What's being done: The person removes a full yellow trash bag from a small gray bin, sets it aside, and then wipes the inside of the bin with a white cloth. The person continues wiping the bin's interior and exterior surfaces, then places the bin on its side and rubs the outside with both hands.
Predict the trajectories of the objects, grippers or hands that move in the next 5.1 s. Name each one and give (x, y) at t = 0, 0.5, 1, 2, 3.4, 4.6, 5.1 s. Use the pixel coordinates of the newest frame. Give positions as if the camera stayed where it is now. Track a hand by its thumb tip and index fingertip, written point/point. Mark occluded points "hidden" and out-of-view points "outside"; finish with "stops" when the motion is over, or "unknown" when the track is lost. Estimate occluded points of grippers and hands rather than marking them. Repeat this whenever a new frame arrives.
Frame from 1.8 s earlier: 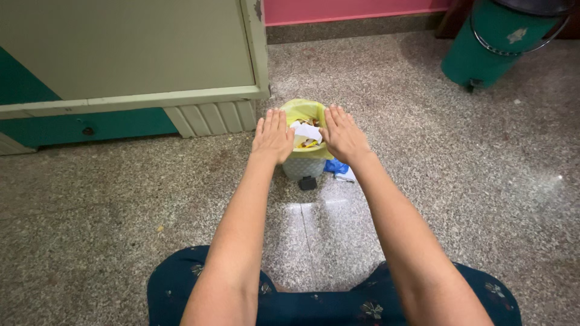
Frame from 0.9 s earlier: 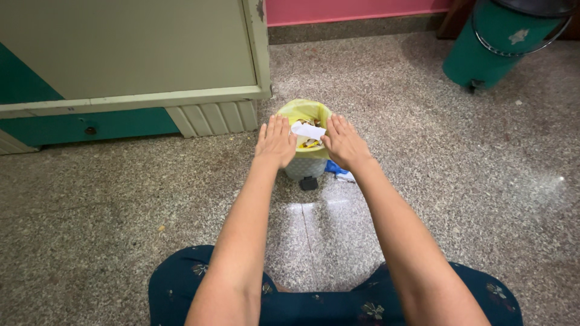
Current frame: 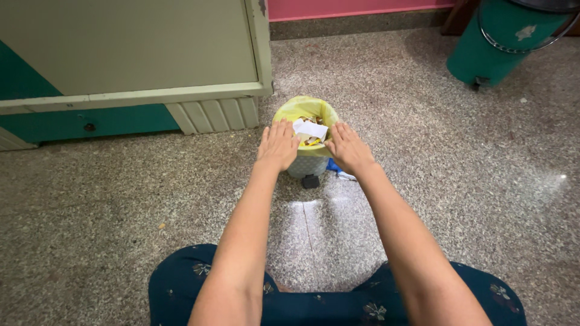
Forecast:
yellow plastic trash bag: (307, 127) (307, 127) (308, 126) (305, 122) (310, 123) (303, 121) (309, 115)
left hand: (297, 137)/(288, 119) (287, 140)/(280, 127) (289, 140)/(276, 132) (286, 139)/(268, 137) (297, 125)/(269, 120) (275, 118)/(272, 118) (278, 113)/(270, 99)
right hand: (326, 143)/(334, 126) (329, 146)/(333, 129) (329, 140)/(335, 133) (335, 126)/(330, 123) (341, 119)/(340, 123) (333, 114)/(333, 105) (337, 115)/(348, 92)

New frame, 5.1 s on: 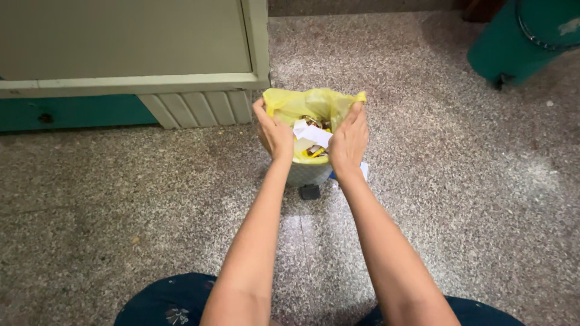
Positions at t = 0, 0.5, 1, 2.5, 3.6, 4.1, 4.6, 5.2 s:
yellow plastic trash bag: (312, 124) (309, 127) (310, 133) (309, 135) (278, 107) (196, 159) (207, 202) (216, 195)
left hand: (273, 119)/(265, 101) (268, 113)/(259, 108) (273, 122)/(273, 117) (282, 24)/(282, 16) outside outside (107, 133)/(139, 132) (179, 176)/(141, 159)
right hand: (346, 126)/(360, 100) (348, 120)/(362, 106) (348, 113)/(359, 105) (379, 63)/(368, 64) (414, 1)/outside (274, 73)/(263, 75) (257, 158)/(253, 157) (270, 168)/(264, 169)

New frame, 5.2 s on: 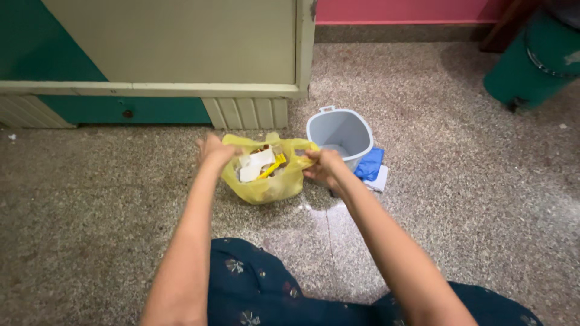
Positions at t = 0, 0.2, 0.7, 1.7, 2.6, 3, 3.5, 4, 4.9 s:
left hand: (239, 151)/(212, 136) (231, 165)/(221, 161) (236, 146)/(233, 148) (233, 152)/(229, 137) (262, 167)/(254, 157) (237, 179)/(226, 164) (236, 173)/(236, 159) (237, 182)/(226, 150) (238, 175)/(233, 154)
right hand: (309, 150)/(304, 152) (308, 154)/(301, 155) (302, 147)/(297, 147) (313, 157)/(317, 147) (294, 151)/(295, 146) (297, 174)/(294, 163) (296, 168)/(295, 155) (287, 164)/(289, 138) (293, 169)/(295, 157)

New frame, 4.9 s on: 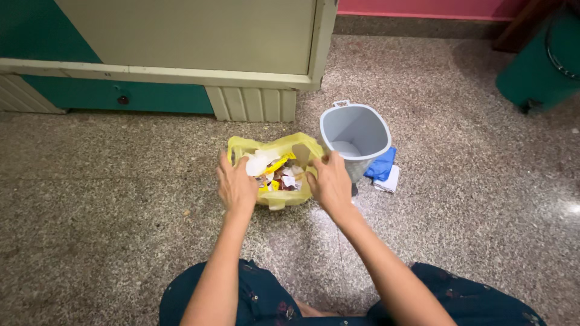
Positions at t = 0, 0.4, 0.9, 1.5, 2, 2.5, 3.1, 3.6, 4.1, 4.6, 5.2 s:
yellow plastic trash bag: (276, 170) (274, 173) (268, 178) (259, 172) stops
small gray plastic bin: (354, 140) (354, 140) (354, 140) (354, 140) (367, 157) (348, 160) (357, 164) (357, 165) (359, 166) (360, 169) (358, 175)
folded white cloth: (388, 180) (388, 180) (388, 180) (388, 180) (388, 180) (388, 180) (399, 198) (423, 183) (354, 163) (334, 169) (337, 167)
left hand: (247, 180)/(243, 156) (241, 181)/(226, 149) (246, 195)/(230, 159) (313, 168)/(311, 147) (337, 144)/(347, 122) (320, 146)/(329, 129) (330, 148)/(339, 129) (330, 149)/(338, 131) (333, 149)/(341, 131) (335, 150)/(344, 134) (334, 147)/(336, 139)
right hand: (309, 176)/(312, 164) (311, 187)/(315, 160) (308, 192)/(305, 159) (341, 168)/(361, 140) (364, 178)/(364, 176) (376, 194)/(392, 180) (385, 202)/(405, 199) (423, 182)/(431, 183) (360, 161)/(360, 156) (348, 170)/(347, 160) (330, 180)/(326, 175)

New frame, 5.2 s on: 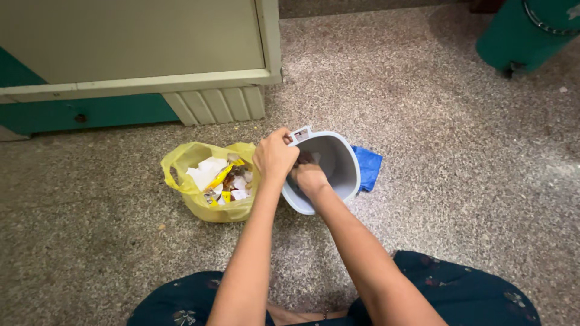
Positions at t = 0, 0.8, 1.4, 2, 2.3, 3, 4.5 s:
small gray plastic bin: (321, 170) (324, 168) (327, 166) (325, 172) (325, 181) (330, 177) (333, 183)
folded white cloth: (311, 158) (317, 147) (300, 178) (302, 181) hidden hidden hidden
left hand: (287, 146)/(289, 137) (301, 144)/(311, 134) (296, 149)/(307, 130) (288, 158)/(300, 136) (298, 153)/(307, 141) (313, 146)/(323, 136) (327, 158)/(340, 150)
right hand: (300, 176)/(296, 170) (320, 162)/(319, 152) (307, 186)/(300, 180) (309, 180)/(307, 176) (301, 172)/(297, 169) (309, 168)/(308, 159) (307, 197)/(309, 196)

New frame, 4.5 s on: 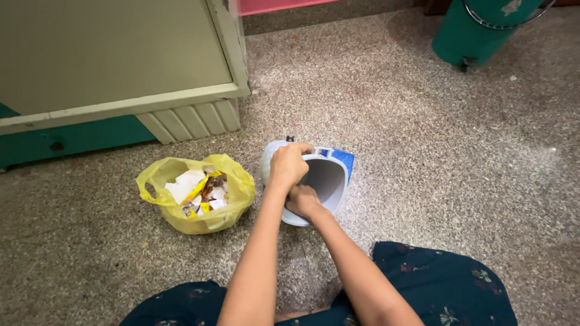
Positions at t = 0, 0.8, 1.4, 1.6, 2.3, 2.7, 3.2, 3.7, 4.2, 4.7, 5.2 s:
small gray plastic bin: (308, 181) (308, 180) (307, 178) (308, 178) (307, 180) (307, 178) (304, 179) (302, 174) stops
folded white cloth: hidden hidden hidden (297, 197) (298, 195) (298, 194) (297, 193) (296, 193) (279, 202) (291, 203) (281, 200)
left hand: (301, 158)/(313, 150) (299, 157)/(310, 147) (293, 154)/(301, 143) (297, 154)/(304, 144) (298, 156)/(306, 144) (303, 157)/(313, 147) (296, 154)/(304, 145) (288, 151)/(298, 141) (283, 145)/(289, 136) (283, 148)/(291, 136) (286, 148)/(298, 131)
right hand: (290, 199)/(292, 198) (289, 199)/(289, 198) (287, 204)/(279, 200) (306, 205)/(294, 199) (283, 194)/(284, 192) (293, 185)/(290, 181) (283, 195)/(284, 189) (287, 203)/(286, 198) (284, 208)/(280, 197) (302, 212)/(293, 199) (290, 209)/(282, 197)

